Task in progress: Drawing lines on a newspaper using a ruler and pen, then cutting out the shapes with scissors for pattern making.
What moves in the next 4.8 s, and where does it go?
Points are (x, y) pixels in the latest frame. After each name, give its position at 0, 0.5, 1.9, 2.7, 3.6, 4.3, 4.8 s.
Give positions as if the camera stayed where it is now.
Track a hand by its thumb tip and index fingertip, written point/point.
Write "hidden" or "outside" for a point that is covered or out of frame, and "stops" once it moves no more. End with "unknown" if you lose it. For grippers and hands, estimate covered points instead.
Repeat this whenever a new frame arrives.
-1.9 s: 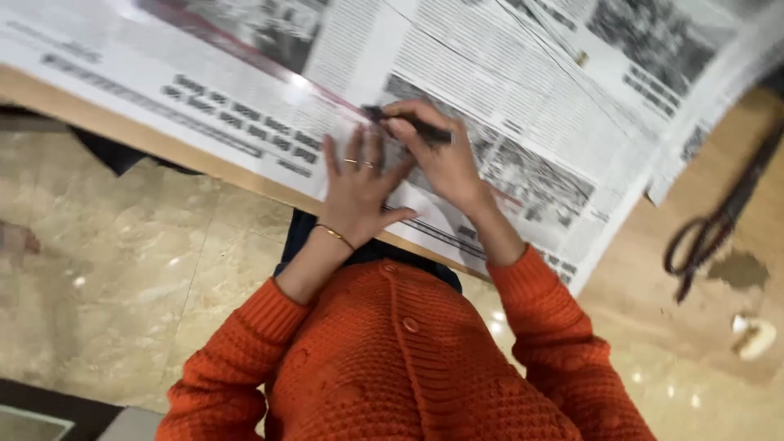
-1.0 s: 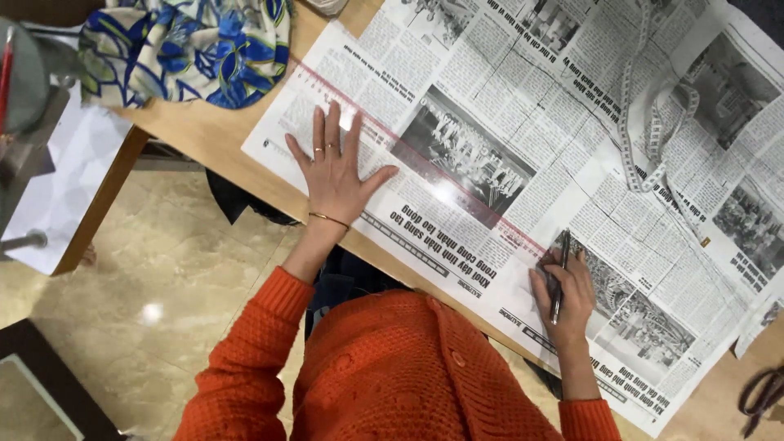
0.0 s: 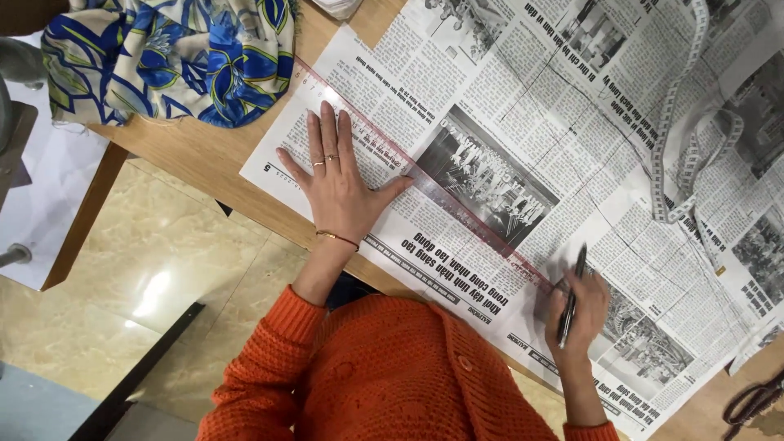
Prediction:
clear ruler with red markings: (439, 200) (432, 189) (452, 237) (563, 271) (608, 336) (638, 354) (514, 287)
black pen: (572, 296) (454, 164) (574, 386) (635, 425) (626, 389) outside (627, 358)
left hand: (419, 177)/(341, 114) (423, 177)/(346, 109) (393, 228)/(398, 197) (560, 289)/(563, 297) (622, 343)/(604, 324) (647, 348)/(631, 345) (466, 248)/(461, 251)
right hand: (560, 292)/(566, 272) (437, 159)/(433, 161) (560, 360)/(556, 357) (634, 411)/(626, 395) (632, 365)/(628, 363) outside/(662, 423) (591, 347)/(614, 359)

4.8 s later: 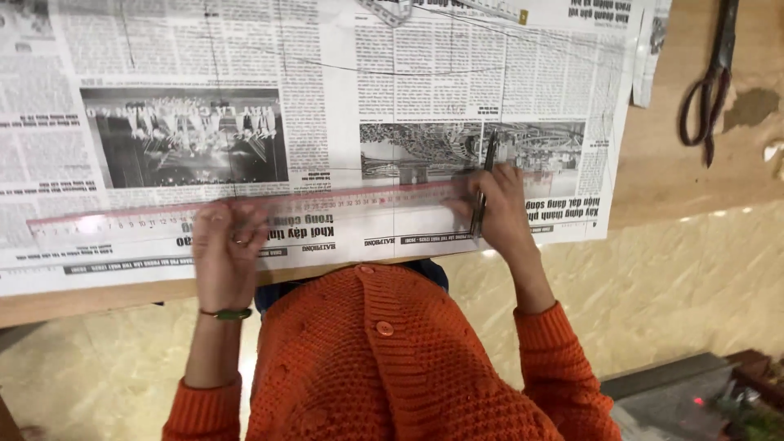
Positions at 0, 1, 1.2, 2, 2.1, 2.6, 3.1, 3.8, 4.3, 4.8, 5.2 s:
clear ruler with red markings: (306, 206) (275, 212) (273, 210) (260, 208) (258, 207) (259, 203) (253, 201) (177, 189) (161, 178) (261, 197) (456, 202)
black pen: (483, 184) (517, 163) (517, 164) (464, 173) (473, 172) (444, 177) (453, 175) (451, 171) (444, 173) (427, 191) (516, 201)
left hand: (224, 208)/(225, 214) (212, 225)/(206, 224) (209, 221)/(203, 223) (208, 217)/(205, 219) (207, 218)/(203, 217) (209, 211)/(204, 212) (209, 206)/(207, 208) (152, 186)/(141, 189) (145, 175)/(134, 180) (220, 193)/(218, 200) (320, 234)/(316, 225)
right hand: (445, 199)/(472, 195) (502, 152)/(509, 164) (501, 154)/(509, 165) (443, 170)/(446, 180) (454, 166)/(455, 174) (424, 171)/(433, 180) (443, 169)/(443, 176) (435, 158)/(433, 169) (429, 161)/(424, 169) (401, 188)/(394, 184) (472, 202)/(502, 208)

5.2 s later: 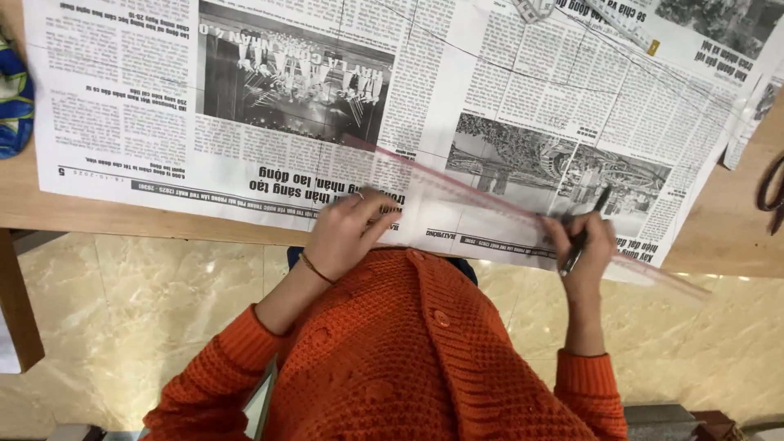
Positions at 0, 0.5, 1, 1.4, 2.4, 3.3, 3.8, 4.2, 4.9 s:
clear ruler with red markings: (521, 216) (515, 205) (519, 197) (509, 201) (511, 198) (515, 200) (515, 200) (514, 197) (508, 197)
black pen: (584, 230) (597, 223) (590, 219) (584, 221) (514, 210) (515, 207) (515, 207) (514, 205) (494, 168)
left hand: (398, 215)/(394, 206) (394, 203)/(384, 154) (393, 201)/(388, 156) (392, 198)/(383, 154) (393, 196)/(380, 153) (392, 195)/(379, 152) (391, 196)/(379, 151) (392, 195)/(379, 153) (412, 233)/(411, 168)
right hand: (538, 220)/(567, 234) (550, 202)/(578, 217) (527, 219)/(573, 219) (531, 221)/(564, 211) (472, 208)/(495, 205) (476, 204)/(499, 202) (475, 203)/(498, 204) (475, 203)/(499, 201) (472, 156)/(473, 163)

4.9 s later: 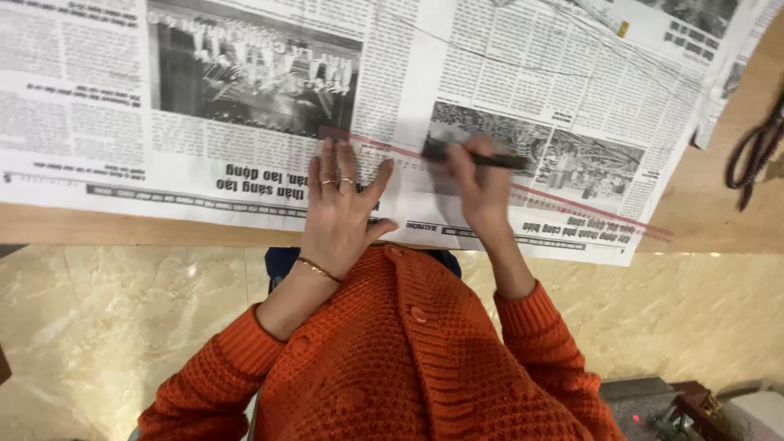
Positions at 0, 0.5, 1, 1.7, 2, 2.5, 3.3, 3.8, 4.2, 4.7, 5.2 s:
clear ruler with red markings: (492, 186) (485, 187) (494, 186) (519, 147) (515, 133) (510, 134) (514, 136) (518, 137) (518, 139) (534, 145) (528, 144)
black pen: (478, 157) (419, 137) (475, 174) (558, 160) (567, 160) (567, 160) (568, 159) (569, 157) (506, 207) (376, 189) (578, 198)
left hand: (397, 227)/(393, 161) (392, 225)/(389, 162) (392, 223)/(391, 163) (371, 191)/(356, 135) (361, 169)/(340, 109) (328, 145)/(316, 106) (329, 145)/(320, 113) (328, 145)/(326, 113) (336, 120)/(355, 125) (416, 138)/(368, 136) (358, 113)/(426, 123)
right hand: (454, 146)/(456, 152) (394, 129)/(390, 137) (450, 175)/(454, 168) (508, 160)/(543, 160) (522, 150)/(551, 158) (521, 151)/(550, 157) (519, 152)/(550, 155) (520, 151)/(553, 153) (498, 179)/(485, 166) (375, 167)/(359, 177) (563, 194)/(554, 170)

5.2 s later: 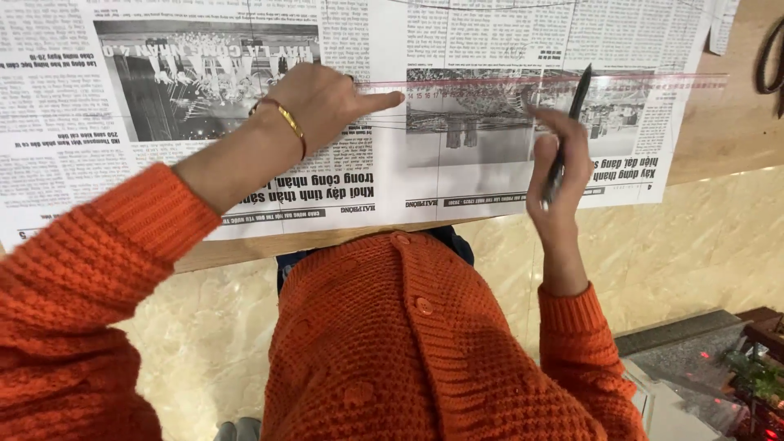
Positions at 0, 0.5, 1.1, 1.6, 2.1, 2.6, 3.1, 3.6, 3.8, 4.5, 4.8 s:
clear ruler with red markings: (508, 91) (507, 89) (493, 131) (489, 127) (494, 128) (493, 130) (495, 131) (498, 131) (498, 130) (497, 128) (487, 128)
black pen: (566, 137) (596, 116) (582, 126) (578, 129) (581, 127) (577, 129) (574, 129) (576, 129) (577, 127) (585, 143) (582, 115)
left hand: (324, 100)/(397, 94) (441, 149)/(438, 91) (441, 170)/(427, 123) (442, 174)/(438, 120) (440, 173)/(438, 123) (439, 169)/(437, 123) (438, 169)/(437, 123) (437, 170)/(437, 126) (437, 170)/(437, 124) (471, 177)/(457, 129) (482, 192)/(476, 133)
right hand: (548, 137)/(536, 113) (536, 120)/(574, 111) (517, 154)/(562, 137) (516, 154)/(561, 136) (518, 149)/(562, 131) (514, 151)/(557, 131) (515, 151)/(556, 132) (515, 154)/(555, 133) (516, 153)/(556, 132) (586, 130)/(556, 132) (576, 96)/(554, 116)

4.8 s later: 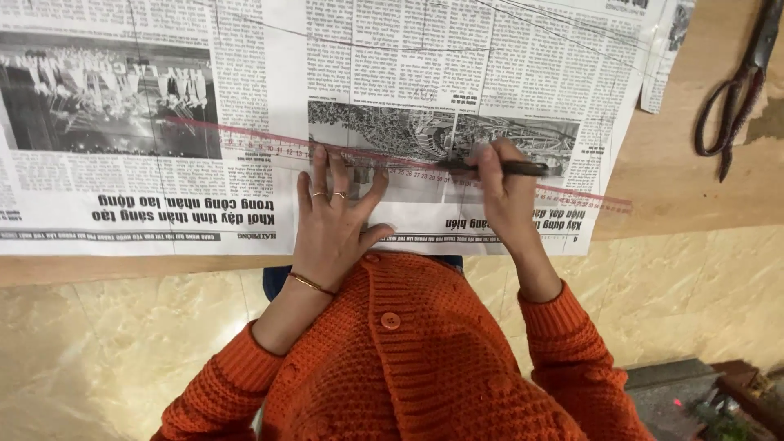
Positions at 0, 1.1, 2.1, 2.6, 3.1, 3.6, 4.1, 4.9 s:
clear ruler with red markings: (402, 168) (424, 197) (323, 165) (287, 152) (306, 152) (307, 182) (318, 189) (320, 194)
black pen: (492, 167) (526, 209) (543, 184) (541, 190) (504, 183) (546, 171) (533, 167) (525, 163)
left hand: (397, 231)/(386, 173) (405, 200)/(363, 185) (300, 167)/(296, 164) (284, 156)/(275, 156) (283, 146)/(276, 144) (288, 179)/(280, 179) (291, 190)/(289, 191) (297, 198)/(293, 200)
right hand: (485, 147)/(468, 163) (474, 209)/(488, 208) (577, 170)/(507, 173) (550, 170)/(508, 182) (489, 165)/(469, 178) (503, 168)/(510, 162) (497, 158)/(503, 164) (489, 160)/(501, 166)

